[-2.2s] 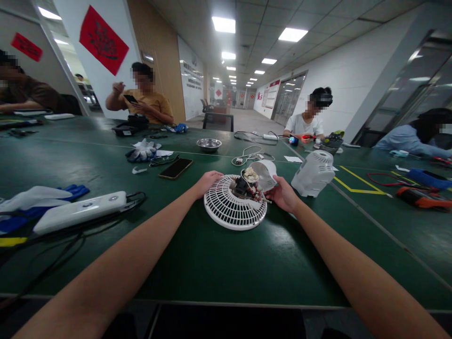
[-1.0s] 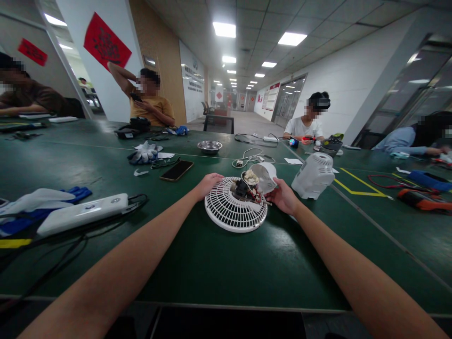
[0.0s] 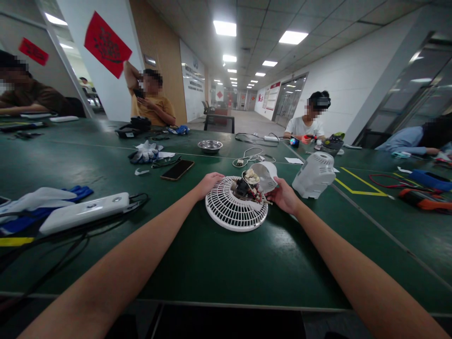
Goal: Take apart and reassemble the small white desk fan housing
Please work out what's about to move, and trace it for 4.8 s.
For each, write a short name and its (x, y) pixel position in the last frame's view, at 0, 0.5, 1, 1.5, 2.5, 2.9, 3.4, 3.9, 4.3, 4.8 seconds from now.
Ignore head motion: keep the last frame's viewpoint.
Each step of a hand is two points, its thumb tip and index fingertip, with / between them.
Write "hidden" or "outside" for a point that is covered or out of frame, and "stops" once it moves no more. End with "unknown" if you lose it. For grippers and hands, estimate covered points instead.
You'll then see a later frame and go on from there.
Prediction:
white vented motor cover: (266, 176) (265, 176) (265, 177) (265, 176) (265, 176) (266, 177) (265, 176) (265, 176) (270, 169) (247, 184)
right hand: (273, 178)/(267, 182) (273, 178)/(267, 181) (273, 178)/(268, 181) (273, 178)/(268, 182) (273, 178)/(267, 182) (273, 178)/(267, 182) (273, 178)/(268, 182) (273, 178)/(267, 182) (280, 172)/(278, 171) (254, 199)/(258, 170)

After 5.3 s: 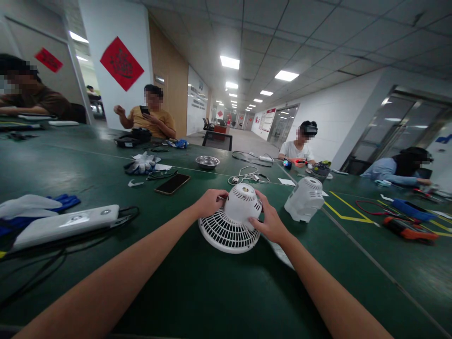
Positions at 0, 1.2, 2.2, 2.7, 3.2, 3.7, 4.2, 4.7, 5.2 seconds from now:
round white fan grille with motor: (230, 224) (230, 224) (230, 224) (230, 224) (230, 224) (236, 220) (237, 220) stops

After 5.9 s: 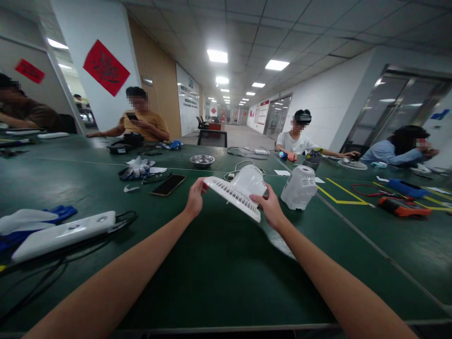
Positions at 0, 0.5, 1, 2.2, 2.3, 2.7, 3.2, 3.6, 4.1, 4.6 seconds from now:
white vented motor cover: (249, 183) (250, 193) (272, 197) (272, 197) (272, 197) hidden hidden hidden hidden (284, 165)
bulky white plastic fan base: (299, 187) (299, 187) (299, 187) (300, 169) (291, 168) (281, 179) (299, 181) (300, 182) (304, 182) (300, 188)
left hand: (204, 180)/(212, 181) (220, 191)/(219, 193) (219, 192)/(218, 196) stops
right hand: (251, 196)/(254, 183) (256, 192)/(258, 185) (281, 187)/(291, 174) (289, 180)/(307, 179) (282, 182)/(299, 178) (278, 186)/(293, 181) (296, 183)/(316, 179) (301, 181)/(316, 177) (303, 181)/(322, 177) (287, 181)/(306, 169)

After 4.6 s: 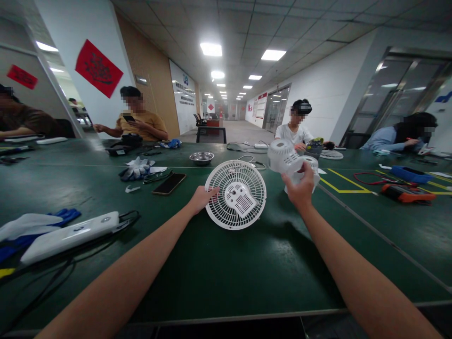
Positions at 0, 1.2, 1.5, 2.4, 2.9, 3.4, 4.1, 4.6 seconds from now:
round white fan grille with motor: (236, 194) (235, 195) (235, 192) (224, 211) stops
white vented motor cover: (284, 157) (258, 190) (257, 186) (257, 186) (255, 183) (257, 184) (246, 177) (237, 192)
left hand: (221, 188)/(220, 193) (220, 188)/(220, 192) (217, 183)/(219, 188) (209, 181)/(214, 186) (217, 188)/(216, 187) stops
right hand: (287, 173)/(306, 160) (248, 191)/(243, 199) (249, 188)/(242, 193) (242, 207)/(239, 191) (257, 189)/(257, 181) (259, 194)/(266, 180) (256, 185)/(259, 173) (247, 204)/(249, 179)

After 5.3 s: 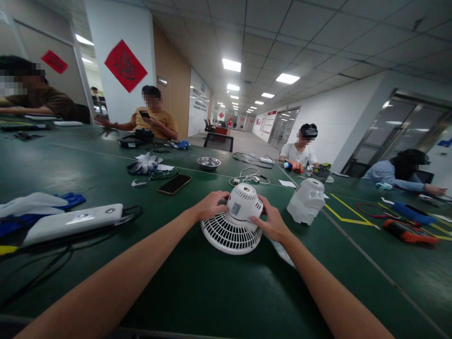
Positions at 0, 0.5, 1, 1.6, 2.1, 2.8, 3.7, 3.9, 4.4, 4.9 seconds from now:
left hand: (230, 208)/(234, 201) (236, 214)/(237, 202) (236, 215)/(237, 202) (237, 215)/(237, 203) (237, 216)/(236, 205) (237, 217)/(238, 202) (236, 218)/(238, 188) (241, 228)/(239, 184) (242, 227)/(242, 185) (240, 231)/(241, 186)

